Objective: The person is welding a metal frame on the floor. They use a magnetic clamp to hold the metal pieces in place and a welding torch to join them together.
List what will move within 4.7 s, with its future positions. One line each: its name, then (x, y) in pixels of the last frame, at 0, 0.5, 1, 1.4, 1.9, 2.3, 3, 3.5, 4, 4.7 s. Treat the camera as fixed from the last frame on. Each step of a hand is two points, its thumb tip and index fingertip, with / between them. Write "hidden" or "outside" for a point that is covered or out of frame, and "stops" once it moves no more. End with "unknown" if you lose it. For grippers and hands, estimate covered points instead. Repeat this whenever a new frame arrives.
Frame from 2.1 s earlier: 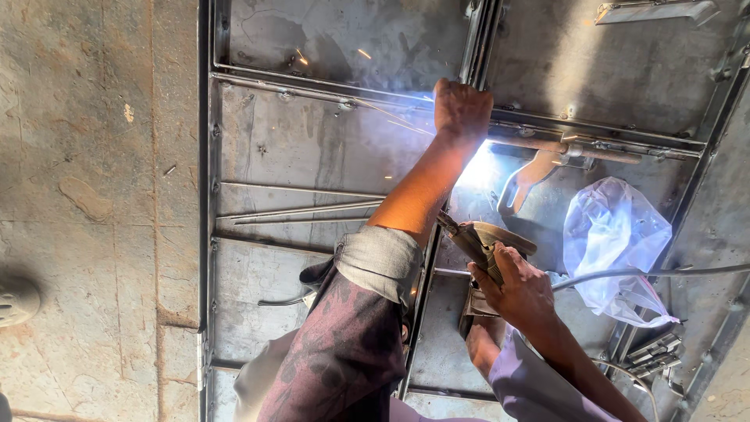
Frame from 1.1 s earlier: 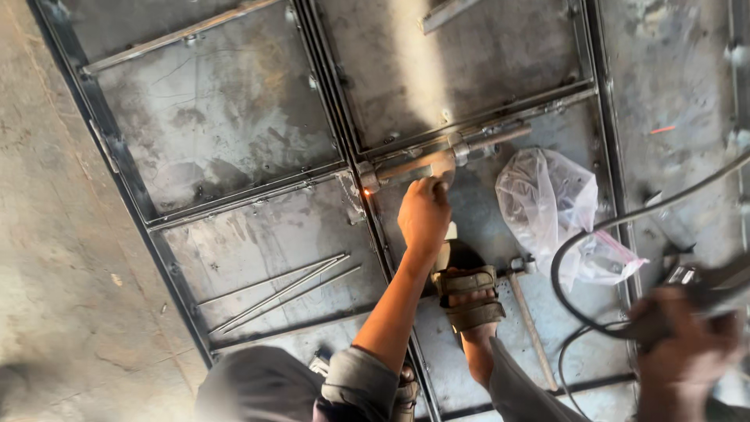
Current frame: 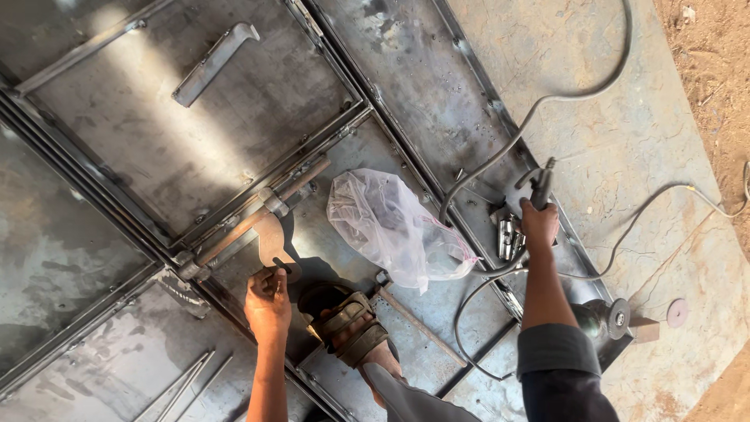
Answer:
welding electrode holder: (541, 191) (547, 190) (551, 193) (548, 200) hidden hidden hidden hidden (466, 225) (466, 225)
rusty sliding bolt with slotted handle: (264, 220) (260, 221) (260, 224) (262, 224) (267, 216) (254, 225) (256, 218) (257, 218) (254, 220) (242, 230)
left hand: (282, 270)/(272, 273) (279, 272)/(268, 274) (278, 275)/(267, 277) (280, 272)/(270, 275) (284, 255)/(278, 261) (285, 252)/(295, 257) (292, 243)/(301, 255) (295, 247)/(300, 257) (288, 245)/(303, 261) (277, 244)/(293, 248)
right hand: (520, 197)/(536, 203) (538, 193)/(539, 209) (526, 192)/(549, 209) (522, 200)/(540, 210) (480, 209)/(495, 195) (298, 205)/(272, 189) (307, 183)/(291, 172) (308, 188)/(289, 173) (305, 189)/(287, 176) (314, 184)/(286, 155)

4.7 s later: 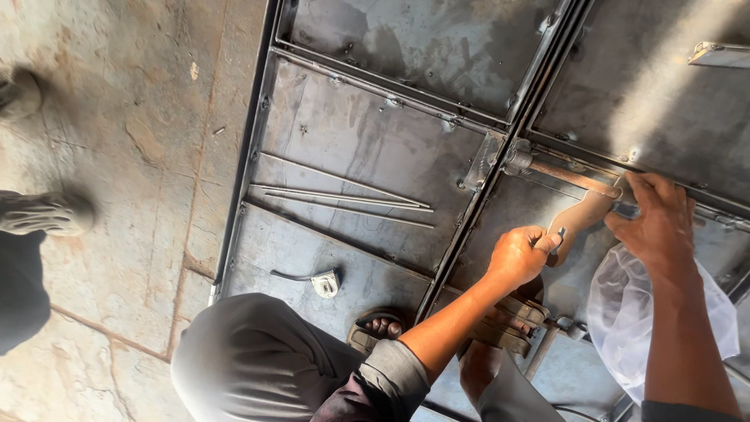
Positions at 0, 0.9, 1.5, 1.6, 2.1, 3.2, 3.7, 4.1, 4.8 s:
rusty sliding bolt with slotted handle: (598, 198) (596, 201) (594, 201) (596, 201) (585, 199) (524, 179) (512, 182) (507, 181) (504, 184)
left hand: (569, 226)/(561, 238) (562, 233)/(557, 241) (567, 230)/(551, 252) (570, 229)/(555, 252) (553, 230)/(536, 231) (481, 203)/(470, 208) (477, 222)/(459, 217) (482, 230)/(456, 214) (482, 241)/(455, 213)
right hand: (605, 214)/(628, 173) (602, 221)/(626, 178) (597, 226)/(620, 182) (596, 227)/(620, 182) (591, 224)/(618, 179) (589, 216)/(616, 175) (582, 220)/(611, 179) stops

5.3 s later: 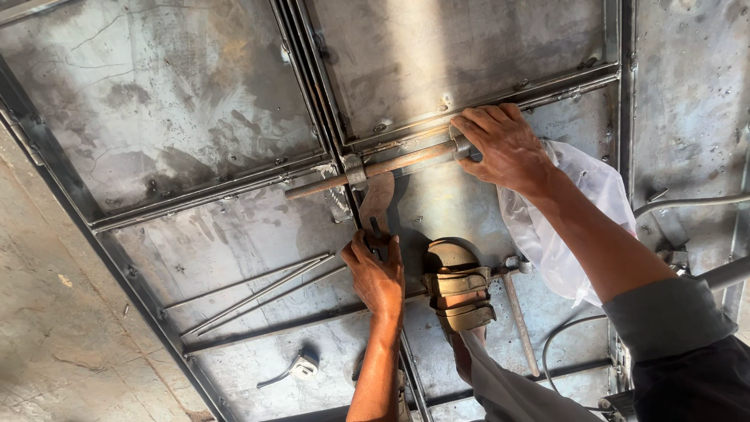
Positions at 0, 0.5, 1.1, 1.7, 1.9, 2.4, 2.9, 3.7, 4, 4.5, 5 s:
rusty sliding bolt with slotted handle: (381, 177) (379, 177) (384, 172) (384, 171) (385, 172) (383, 174) (381, 173) (402, 166) (411, 164) (425, 159) (444, 156)
left hand: (397, 239)/(360, 231) (395, 240)/(360, 232) (403, 243)/(362, 227) (403, 236)/(366, 228) (403, 238)/(366, 229) (398, 233)/(362, 226) (398, 232)/(361, 224) (390, 228)/(394, 225) (395, 220)/(398, 221) (409, 210)/(411, 217) (431, 197)/(424, 217)
right hand: (456, 164)/(453, 116) (475, 156)/(476, 131) (458, 151)/(476, 130) (462, 148)/(472, 128) (459, 145)/(471, 122) (459, 151)/(472, 127) (455, 157)/(463, 118) (464, 152)/(465, 118) (465, 150)/(464, 115) stops

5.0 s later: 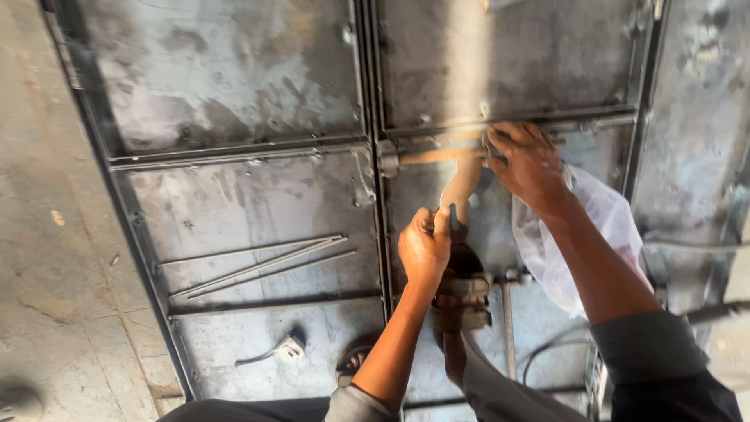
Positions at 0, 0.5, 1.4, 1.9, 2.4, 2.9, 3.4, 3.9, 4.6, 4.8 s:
rusty sliding bolt with slotted handle: (469, 163) (472, 163) (468, 163) (410, 168) (453, 165) (471, 165) stops
left hand: (451, 198)/(439, 218) (460, 201)/(448, 212) (460, 188)/(454, 214) (389, 196)/(394, 214) (449, 200)/(437, 220) (469, 189)/(454, 224) (463, 193)/(441, 193) (460, 189)/(465, 204) (459, 200)/(449, 201) (440, 199)/(432, 194)

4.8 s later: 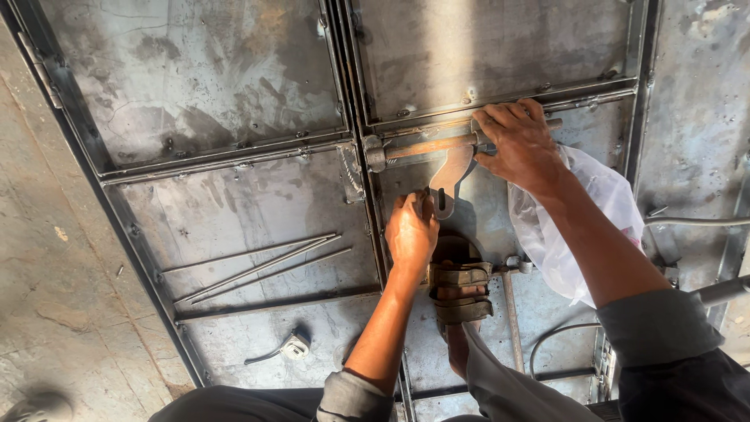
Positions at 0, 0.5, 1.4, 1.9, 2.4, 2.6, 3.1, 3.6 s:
rusty sliding bolt with slotted handle: (461, 150) (457, 153) (457, 153) (457, 153) (457, 153) (457, 153) (457, 153) (441, 147)
left hand: (433, 188)/(426, 183) (423, 208)/(415, 197) (434, 225)/(423, 205) (423, 213)/(419, 209) (421, 211)/(416, 205) (422, 209)/(416, 203) (420, 212)/(414, 206) (480, 155)/(483, 143)

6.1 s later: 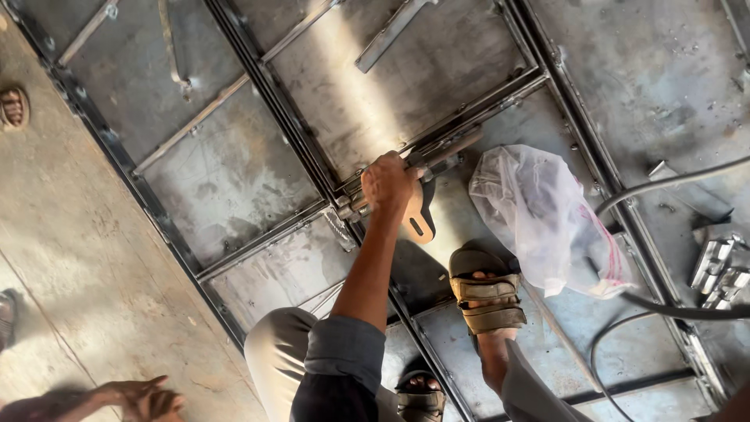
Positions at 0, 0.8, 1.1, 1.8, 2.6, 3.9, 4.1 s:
left hand: (418, 170)/(402, 174) (430, 172)/(412, 173) (430, 173)/(414, 175) (431, 173)/(415, 177) (433, 172)/(416, 176) (421, 169)/(409, 165) (427, 169)/(410, 165)

